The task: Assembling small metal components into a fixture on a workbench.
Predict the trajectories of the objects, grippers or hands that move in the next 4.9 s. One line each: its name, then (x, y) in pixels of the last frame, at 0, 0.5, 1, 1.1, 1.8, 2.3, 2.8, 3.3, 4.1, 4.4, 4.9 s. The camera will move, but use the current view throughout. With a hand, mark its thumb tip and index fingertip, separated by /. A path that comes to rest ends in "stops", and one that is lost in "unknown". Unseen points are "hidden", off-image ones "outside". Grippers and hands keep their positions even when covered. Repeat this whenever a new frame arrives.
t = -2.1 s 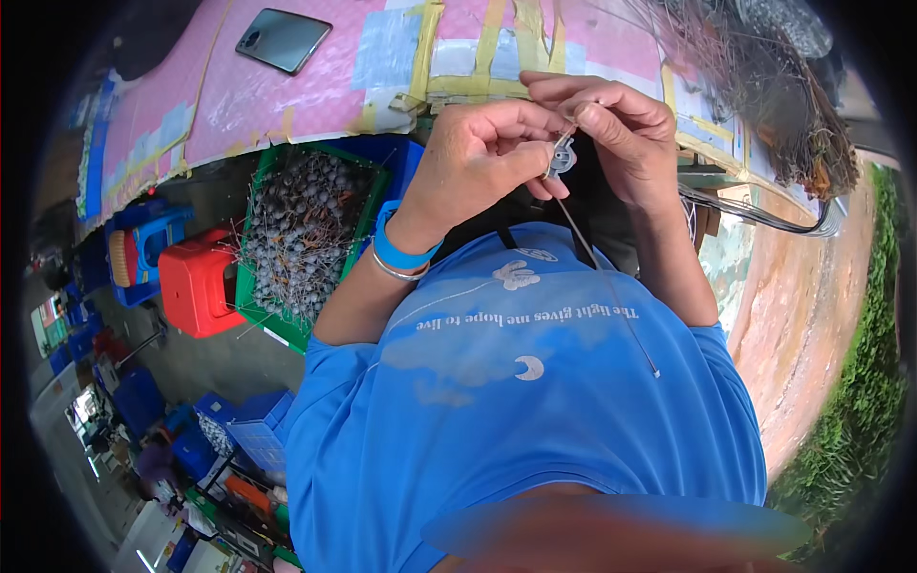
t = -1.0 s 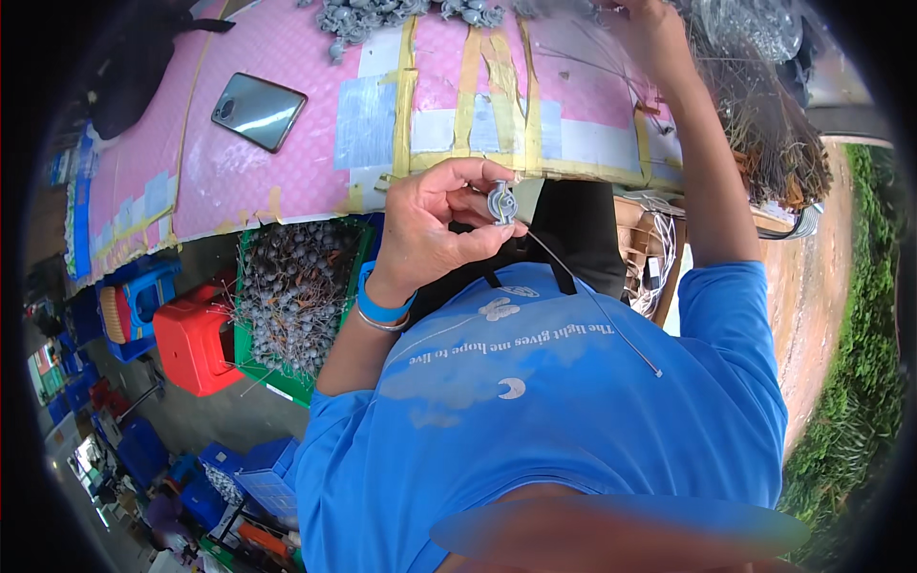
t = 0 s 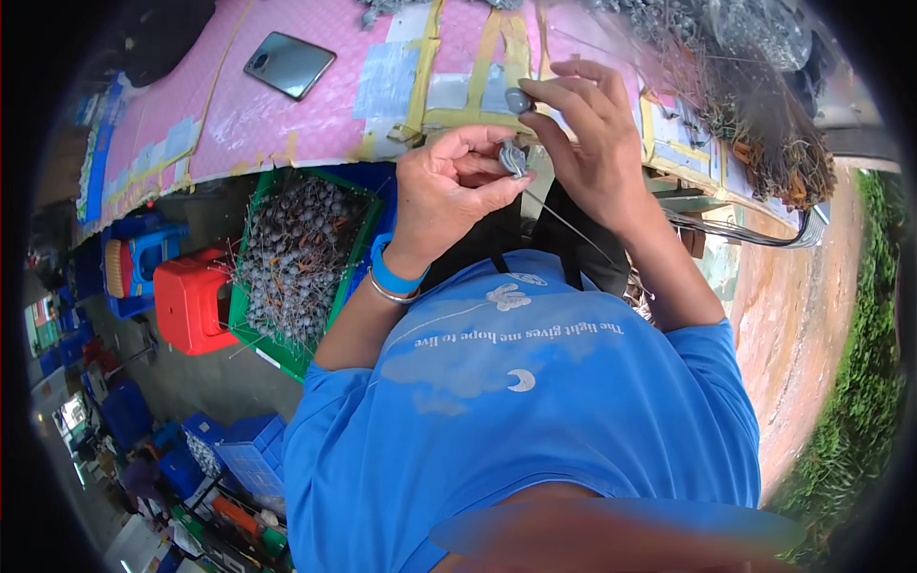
grey round plastic base: (513, 159) (509, 163) (529, 147) (534, 149) (517, 153) (481, 196) (272, 247) hidden hidden hidden hidden
thin wire with orange component: (576, 231) (555, 232) (561, 207) (562, 195) (538, 225) (508, 253) (283, 223) hidden hidden hidden hidden
grey domed plastic cap: (517, 100) (522, 159) (539, 147) (544, 148) (535, 149) (500, 193) (273, 244) hidden hidden hidden hidden
grey round plastic base: hidden hidden hidden hidden hidden hidden hidden hidden (435, 41) (455, 65) (498, 120)
thin wire with orange component: hidden hidden hidden hidden hidden hidden hidden hidden (619, 108) (600, 119) (539, 148)
left hand: (522, 180)/(510, 135) (512, 185)/(509, 136) (523, 156)/(529, 123) (529, 166)/(549, 120) (513, 167)/(509, 137) (486, 210)/(481, 176) (272, 265)/(263, 248) (479, 16)/outside (421, 47)/(440, 30) (445, 94)/(469, 69) (498, 135)/(497, 98)
right hand: (541, 114)/(533, 87) (537, 177)/(537, 154) (560, 144)/(544, 124) (559, 143)/(540, 123) (559, 162)/(551, 128) (524, 200)/(509, 172) (518, 141)/(509, 118) (677, 90)/(676, 88) (607, 127)/(602, 123) (608, 124)/(592, 112) (545, 142)/(524, 141)

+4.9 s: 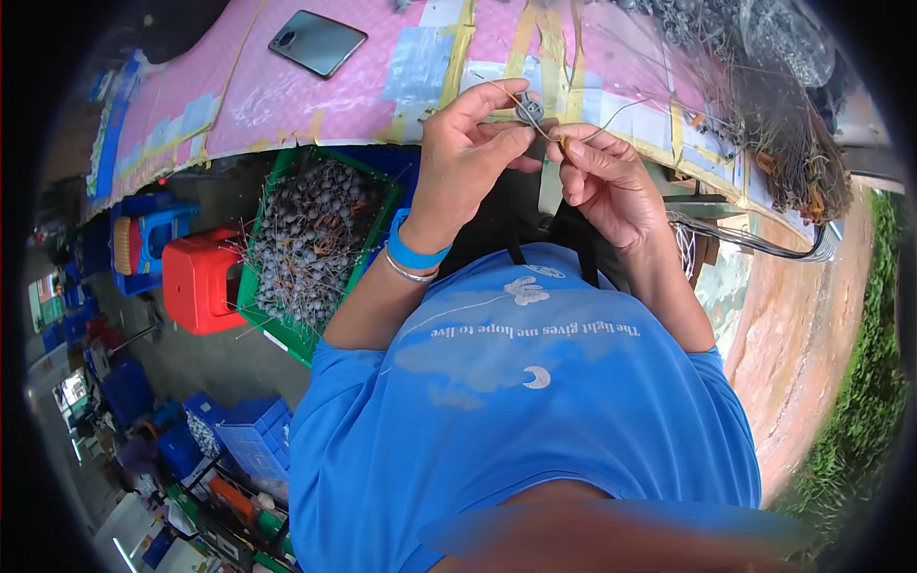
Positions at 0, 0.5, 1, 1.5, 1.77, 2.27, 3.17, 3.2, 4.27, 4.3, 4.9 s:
grey round plastic base: (529, 112) (532, 122) (575, 165) (579, 151) (578, 145) (540, 196) (545, 176) (543, 173) (557, 148) (560, 149) (561, 141)
thin wire with orange component: (569, 142) (570, 158) (616, 163) (619, 143) (634, 148) (612, 210) (611, 196) (605, 189) (556, 103) (558, 103) (589, 104)
grey domed plastic cap: hidden hidden hidden hidden hidden hidden (611, 79) (600, 78) (567, 145) (570, 147) (571, 125)
left hand: (529, 127)/(529, 90) (513, 112)/(531, 102) (568, 150)/(581, 139) (575, 162)/(584, 128) (578, 169)/(583, 115) (536, 219)/(545, 166) (544, 200)/(544, 151) (544, 197)/(544, 148) (546, 163)/(564, 123) (548, 163)/(568, 123) (571, 153)/(562, 100)
right hand: (575, 137)/(553, 134) (547, 170)/(536, 161) (603, 126)/(585, 124) (591, 117)/(582, 122) (587, 117)/(572, 118) (685, 36)/(680, 31) (608, 90)/(610, 72) (603, 90)/(606, 70) (594, 145)/(572, 128) (598, 144)/(575, 127) (595, 127)/(570, 105)

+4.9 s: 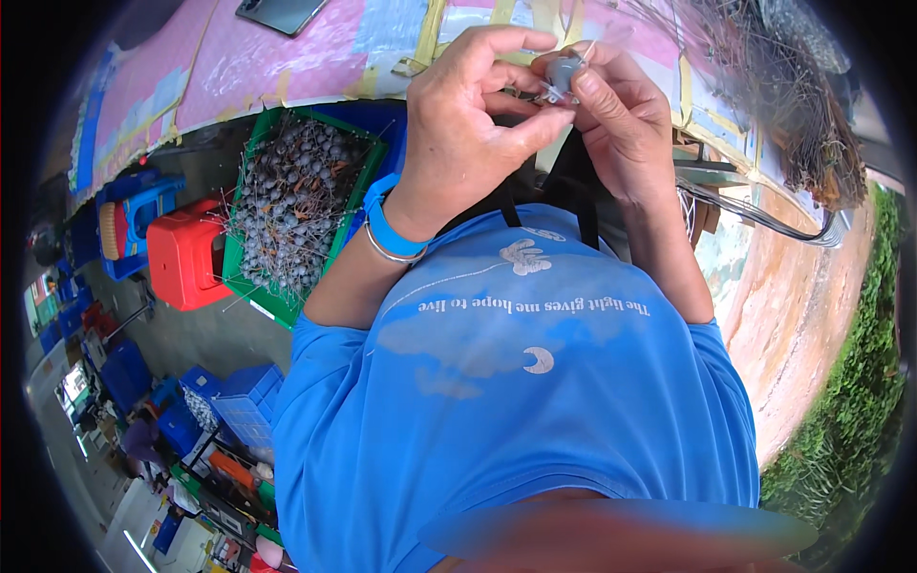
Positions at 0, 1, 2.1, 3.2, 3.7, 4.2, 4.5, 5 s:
grey round plastic base: (555, 90) (479, 114) hidden hidden hidden hidden hidden hidden
thin wire with orange component: (587, 52) (522, 105) hidden hidden hidden hidden hidden hidden
grey domed plastic cap: (566, 73) (499, 109) hidden hidden hidden hidden hidden hidden
grey round plastic base: hidden hidden hidden (541, 79) (541, 73) (562, 110) (574, 130) (577, 105)
thin wire with orange component: hidden hidden hidden (614, 68) (584, 120) (592, 214) (599, 219) (610, 207)
left hand: (565, 104)/(555, 44) (476, 131)/(477, 91) outside (543, 89)/(548, 61) (533, 75)/(545, 48) (542, 95)/(569, 83) (561, 120)/(579, 103) (570, 127)/(578, 79)
right hand: (594, 77)/(566, 53) (540, 101)/(519, 94) (744, 131)/(744, 129) (629, 70)/(617, 55) (608, 111)/(598, 101) (595, 94)/(584, 76) (610, 81)/(577, 76) (590, 63)/(565, 63)

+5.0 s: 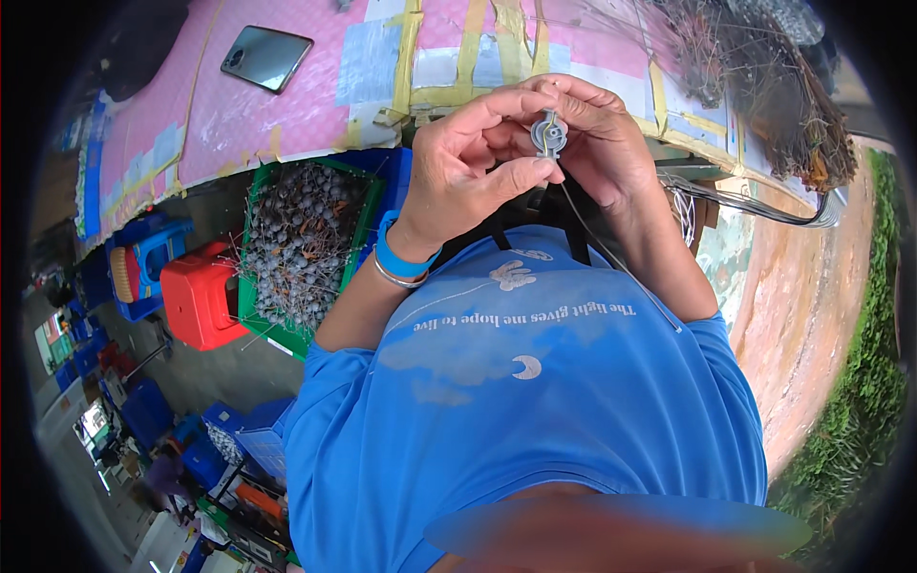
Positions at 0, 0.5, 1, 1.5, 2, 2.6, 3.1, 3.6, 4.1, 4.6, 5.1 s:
grey round plastic base: (549, 136) (515, 155) (518, 151) (505, 137) (507, 153) (506, 155) (534, 136) (536, 130) (487, 136) hidden hidden
thin wire with orange component: (590, 232) (590, 218) (591, 201) (531, 160) hidden hidden (560, 175) (543, 146) (524, 114) hidden hidden
grey domed plastic cap: hidden hidden hidden (531, 127) (524, 147) (519, 150) (545, 134) (547, 108) (504, 127) hidden hidden
left hand: (543, 161)/(546, 111) (518, 182)/(517, 129) (523, 178)/(520, 126) (515, 160)/(500, 106) (516, 171)/(506, 128) (521, 171)/(510, 129) (531, 153)/(538, 108) (543, 144)/(536, 84) (492, 155)/(478, 126) (242, 259)/(216, 242) outside
right hand: (556, 91)/(534, 94) outside outside (544, 143)/(532, 111) (539, 162)/(528, 139) (532, 159)/(522, 137) (558, 126)/(529, 105) (564, 107)/(534, 87) (559, 103)/(546, 94) (622, 86)/(623, 65) (736, 69)/(735, 60)

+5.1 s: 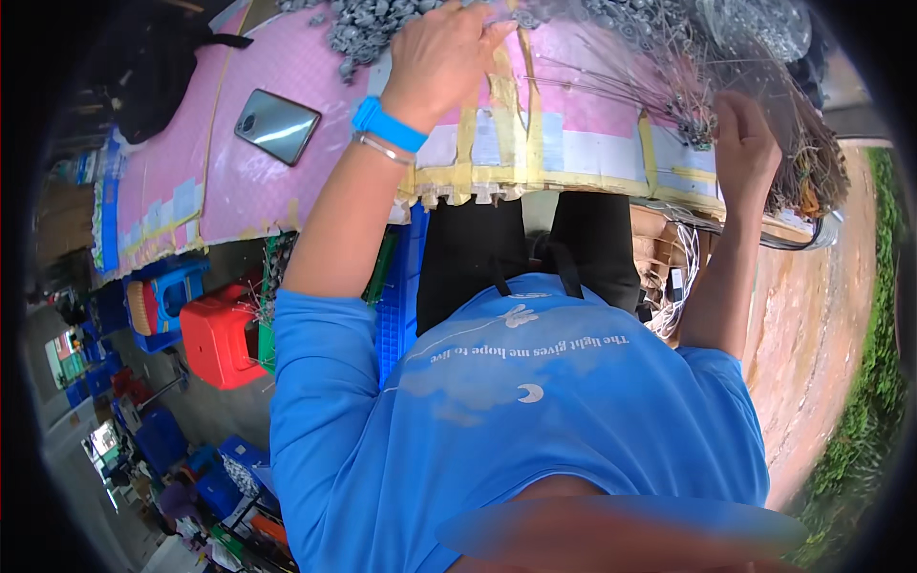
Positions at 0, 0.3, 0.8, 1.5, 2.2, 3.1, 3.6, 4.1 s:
grey round plastic base: hidden hidden (499, 182) (505, 186) (489, 186) (531, 232) (496, 218) (501, 223)
thin wire with orange component: hidden hidden (635, 115) (533, 212) (522, 233) (556, 278) (571, 231) (562, 235)
left hand: (467, 34)/(481, 15) (494, 53)/(482, 43) (505, 195)/(501, 149) (498, 205)/(505, 156) (467, 183)/(482, 160) (520, 230)/(525, 210) (503, 243)/(498, 190) (509, 247)/(502, 196)
right hand: (720, 105)/(719, 95) (676, 139)/(676, 123) (651, 116)/(647, 105) (546, 209)/(550, 186) (533, 229)/(537, 204) (542, 184)/(525, 185) (552, 77)/(545, 61) (584, 37)/(585, 30)

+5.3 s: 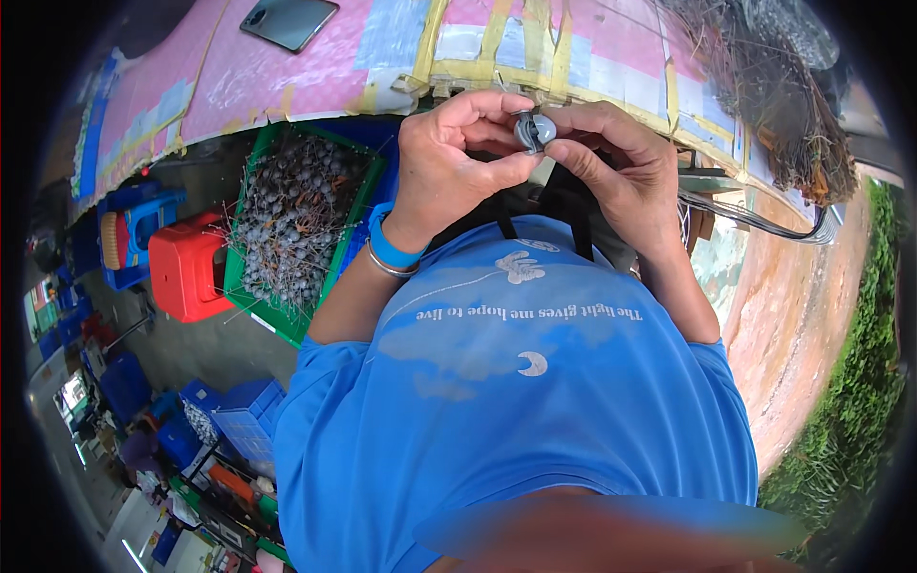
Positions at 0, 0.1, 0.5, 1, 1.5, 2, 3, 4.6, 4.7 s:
grey round plastic base: (526, 132) (525, 138) (526, 118) (577, 122) (526, 110) (292, 175) hidden hidden hidden
thin wire with orange component: (500, 82) (497, 86) (533, 76) (597, 63) (577, 92) (323, 141) hidden hidden hidden
grey domed plastic cap: (543, 130) (542, 135) (540, 115) (586, 109) (546, 101) (295, 170) hidden hidden hidden
grey round plastic base: hidden hidden hidden hidden hidden hidden outside (536, 85) (535, 85)
thin wire with orange component: hidden hidden hidden hidden hidden hidden (670, 72) (557, 131) (555, 132)
left hand: (535, 157)/(530, 105) (528, 160)/(525, 109) (524, 131)/(536, 97) (587, 118)/(623, 67) (531, 120)/(522, 88) (293, 189)/(277, 167) outside (525, 78)/(538, 62) (524, 77)/(538, 62)
right hand: (560, 145)/(550, 120) (557, 148)/(550, 125) (548, 131)/(544, 110) (607, 103)/(563, 73) (610, 88)/(591, 75) (534, 102)/(529, 67) (684, 72)/(689, 65) (563, 132)/(570, 131) (560, 135)/(567, 133)

